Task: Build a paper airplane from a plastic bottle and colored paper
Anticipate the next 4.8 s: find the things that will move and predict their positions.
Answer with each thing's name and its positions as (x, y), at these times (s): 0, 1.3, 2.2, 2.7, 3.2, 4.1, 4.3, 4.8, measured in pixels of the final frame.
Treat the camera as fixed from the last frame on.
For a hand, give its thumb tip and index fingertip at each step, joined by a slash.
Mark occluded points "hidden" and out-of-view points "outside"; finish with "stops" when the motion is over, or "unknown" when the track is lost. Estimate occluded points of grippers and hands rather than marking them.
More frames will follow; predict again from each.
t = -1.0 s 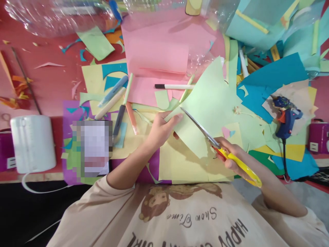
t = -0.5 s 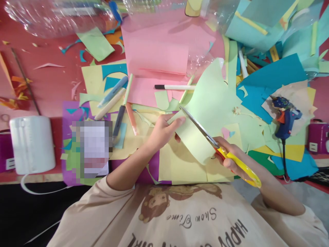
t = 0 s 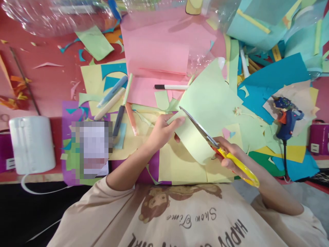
scissors with red and yellow handles: (219, 148) (237, 124) stops
light green paper strip: (191, 137) (189, 131) (186, 126) (186, 126) (176, 109) (191, 100) (193, 100) (194, 105)
large light green paper sheet: (211, 103) (220, 97) stops
plastic bottle wrapped in pink paper: (172, 63) (172, 63) (173, 61) hidden hidden (230, 152) (231, 151) (223, 148)
left hand: (188, 120)/(180, 130) (189, 116)/(183, 123) (180, 109)/(173, 118) (178, 109)/(175, 118) (161, 96)/(160, 107) (174, 108)/(180, 100) (180, 112)/(187, 103) (181, 116)/(189, 105)
right hand: (222, 162)/(205, 148) (240, 135)/(241, 121) (215, 66)/(221, 52) unknown

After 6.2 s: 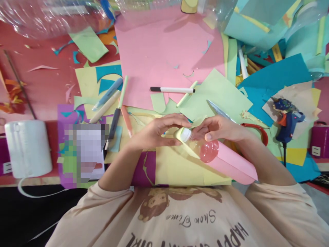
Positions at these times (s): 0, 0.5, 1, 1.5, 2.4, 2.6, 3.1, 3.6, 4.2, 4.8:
light green paper strip: (178, 134) (174, 129) (170, 122) (170, 120) (167, 124) (167, 124) (168, 125) stops
plastic bottle wrapped in pink paper: (220, 155) (216, 149) (218, 122) (217, 115) (218, 115) stops
left hand: (181, 145)/(191, 127) (180, 140)/(185, 121) (181, 133)/(178, 106) (182, 130)/(183, 111) (184, 128)/(188, 110) (184, 129)/(188, 111) (186, 131)/(189, 110) (191, 134)/(190, 111) stops
right hand: (203, 140)/(193, 134) (210, 125)/(198, 126) (214, 131)/(206, 114) (197, 128)/(198, 97) (202, 129)/(202, 103) (203, 129)/(203, 98) (193, 132)/(195, 101) (196, 129)/(194, 102) stops

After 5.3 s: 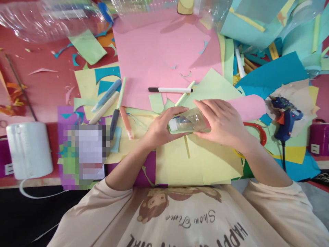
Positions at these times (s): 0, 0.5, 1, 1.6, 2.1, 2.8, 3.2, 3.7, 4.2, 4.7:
light green paper strip: (169, 126) (168, 126) (168, 125) (173, 114) stops
left hand: (189, 133)/(188, 110) (189, 132)/(188, 111) (189, 135)/(184, 103) (175, 124)/(171, 117) (176, 121)/(174, 120) (174, 120)/(174, 123) (171, 120)/(173, 124) (177, 119)/(172, 120) (173, 116)/(174, 119) (171, 115)/(172, 118)
right hand: (196, 128)/(193, 102) (195, 128)/(193, 105) (195, 127)/(191, 109) (199, 122)/(199, 103) stops

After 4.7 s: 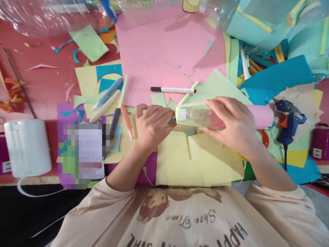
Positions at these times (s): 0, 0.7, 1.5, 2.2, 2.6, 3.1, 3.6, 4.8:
light green paper strip: (176, 115) (176, 115) (177, 122) (177, 124) (176, 123) (176, 123) (176, 123) (177, 112)
left hand: (173, 115)/(174, 119) (172, 120)/(171, 124) (178, 120)/(178, 118) (179, 121)/(174, 123) (175, 119)/(177, 116) (176, 118)/(174, 117) (175, 116)/(174, 115) (176, 113)/(170, 123)
right hand: (201, 124)/(204, 104) (202, 125)/(203, 105) (202, 129)/(202, 111) (200, 132)/(200, 112) (201, 132)/(204, 109) (202, 133)/(205, 109) (201, 133)/(204, 107) (203, 122)/(200, 106)

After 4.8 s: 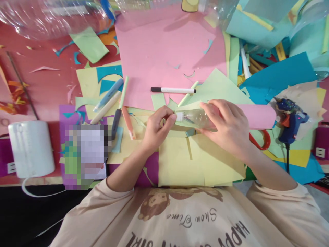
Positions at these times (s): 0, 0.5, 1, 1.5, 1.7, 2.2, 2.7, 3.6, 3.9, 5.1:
plastic bottle wrapped in pink paper: (226, 117) (226, 117) (226, 117) (227, 117) (226, 117) (226, 116) (225, 116) (223, 118) (226, 118) (222, 57)
left hand: (176, 113)/(171, 123) (176, 115)/(170, 124) (174, 115)/(171, 124) (172, 116)/(170, 125) (170, 112)/(170, 124) (173, 112)/(176, 119) (171, 110)/(170, 120) (168, 113)/(169, 122) (176, 123)/(171, 102) (171, 111)/(175, 106)
right hand: (203, 122)/(200, 106) (203, 122)/(200, 106) (203, 122)/(200, 106) (202, 123)/(200, 107) (202, 123)/(202, 106) (202, 123)/(203, 105) (201, 126)/(203, 105) (202, 127)/(202, 106) (203, 124)/(202, 104) (185, 94)/(187, 89)

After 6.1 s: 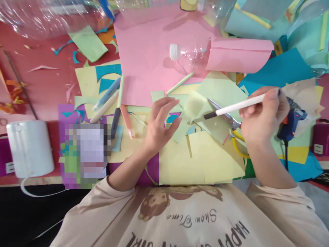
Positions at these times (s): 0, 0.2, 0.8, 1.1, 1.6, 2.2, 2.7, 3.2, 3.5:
light green paper strip: (188, 115) (188, 115) (188, 115) (188, 115) (191, 115) (197, 111) (197, 109) (194, 120) (194, 126)
white marker pen: (242, 105) (214, 120) (205, 132) (228, 113) (237, 101) (227, 102) (232, 98) (238, 102) (231, 110)
black marker cap: (210, 115) (199, 113) (177, 109) (169, 107) (149, 93) stops
left hand: (182, 120)/(182, 104) (193, 135)/(198, 120) (194, 139)/(193, 131) (175, 118)/(179, 99) (170, 131)/(185, 121) (180, 124)/(192, 119) (180, 124)/(188, 123) (195, 154)/(195, 133) (193, 133)/(192, 112)
right hand: (270, 90)/(252, 102) (230, 113)/(220, 113) (197, 136)/(188, 126) (221, 114)/(212, 108) (227, 104)/(224, 92) (212, 110)/(218, 88) (216, 107)/(224, 84) (237, 98)/(226, 89) (232, 103)/(217, 102)

